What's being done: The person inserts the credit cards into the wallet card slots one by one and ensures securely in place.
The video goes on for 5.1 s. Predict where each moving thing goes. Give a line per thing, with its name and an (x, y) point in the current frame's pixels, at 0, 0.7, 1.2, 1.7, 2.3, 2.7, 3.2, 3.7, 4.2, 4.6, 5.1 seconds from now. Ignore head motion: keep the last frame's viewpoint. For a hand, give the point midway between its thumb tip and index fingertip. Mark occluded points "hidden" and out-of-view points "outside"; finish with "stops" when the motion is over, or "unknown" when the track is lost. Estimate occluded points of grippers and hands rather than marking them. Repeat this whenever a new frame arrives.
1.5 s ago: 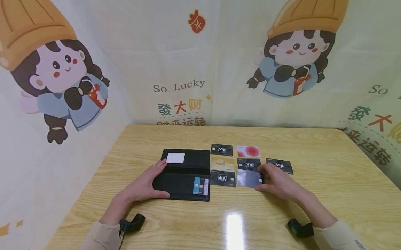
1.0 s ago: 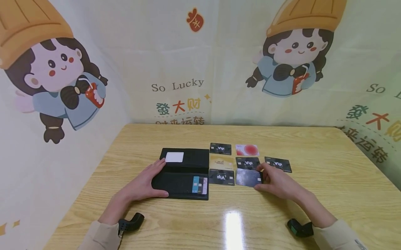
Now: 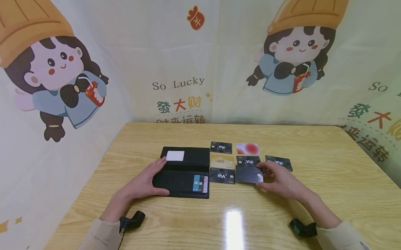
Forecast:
dark gray chip card: (249, 174) (236, 172) (227, 172) (219, 173) (210, 177) (206, 180) (203, 181) (201, 181) (199, 181) (198, 181) (195, 181)
right hand: (257, 178) (246, 176) (235, 175) (226, 177) (217, 181) (212, 182) (210, 185) (207, 184) (209, 185) (204, 185) (196, 185)

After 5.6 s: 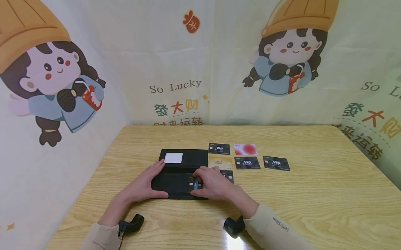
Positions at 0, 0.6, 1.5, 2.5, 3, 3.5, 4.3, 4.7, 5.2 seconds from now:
black VIP card: (228, 176) (228, 176) (228, 176) (226, 181) (225, 182) (225, 182) (209, 179) (199, 182) (198, 185)
right hand: (191, 188) (191, 188) (223, 179) (233, 184) (234, 184) (233, 186) (217, 183) (206, 185) (206, 188)

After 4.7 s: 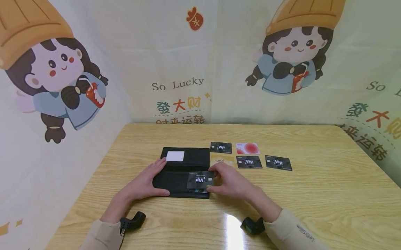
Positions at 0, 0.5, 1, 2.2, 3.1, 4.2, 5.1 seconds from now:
black VIP card: (200, 180) (199, 183) (199, 182) (197, 182) (189, 181) stops
right hand: (207, 183) (207, 186) (206, 184) (202, 184) (188, 185) (222, 180) (276, 165)

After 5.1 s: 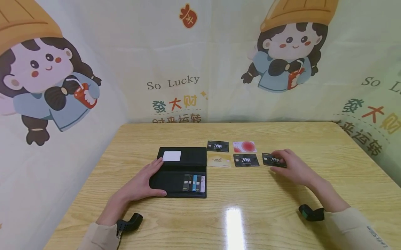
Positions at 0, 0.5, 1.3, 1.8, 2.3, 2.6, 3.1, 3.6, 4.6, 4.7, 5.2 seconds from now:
black VIP card: (274, 160) (275, 160) (274, 159) (274, 158) (272, 158) (263, 153) (234, 151) (218, 151) (207, 155) stops
right hand: (272, 163) (280, 161) (282, 161) (282, 161) (280, 159) (271, 156) (241, 153) (224, 153) (211, 156) (212, 156) (214, 158)

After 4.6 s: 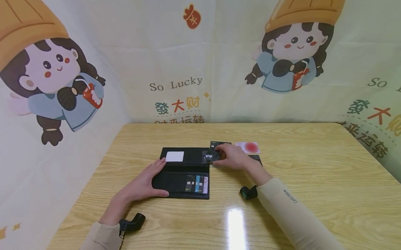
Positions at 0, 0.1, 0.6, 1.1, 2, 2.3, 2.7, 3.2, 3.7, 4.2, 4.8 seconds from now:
black VIP card: (255, 159) (255, 159) (255, 159) (255, 159) (255, 159) (255, 159) (255, 159) (255, 159) (253, 162) (254, 162) (242, 160)
right hand: (215, 158) (216, 159) (218, 160) (210, 160) (217, 160) (231, 160) (246, 161) (256, 163) (259, 164) (259, 164) (255, 163)

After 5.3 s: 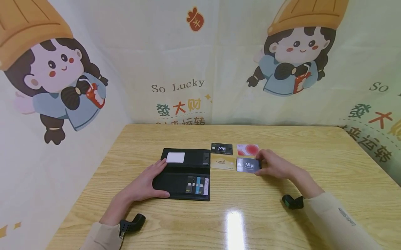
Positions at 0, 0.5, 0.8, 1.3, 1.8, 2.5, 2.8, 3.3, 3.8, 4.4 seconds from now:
black VIP card: (248, 165) (251, 166) (251, 165) (253, 166) (253, 167) (256, 165) (255, 165) (252, 161) (240, 157) (223, 156)
right hand: (257, 168) (256, 168) (258, 168) (259, 170) (259, 170) (261, 169) (262, 168) (258, 163) (245, 160) (229, 158)

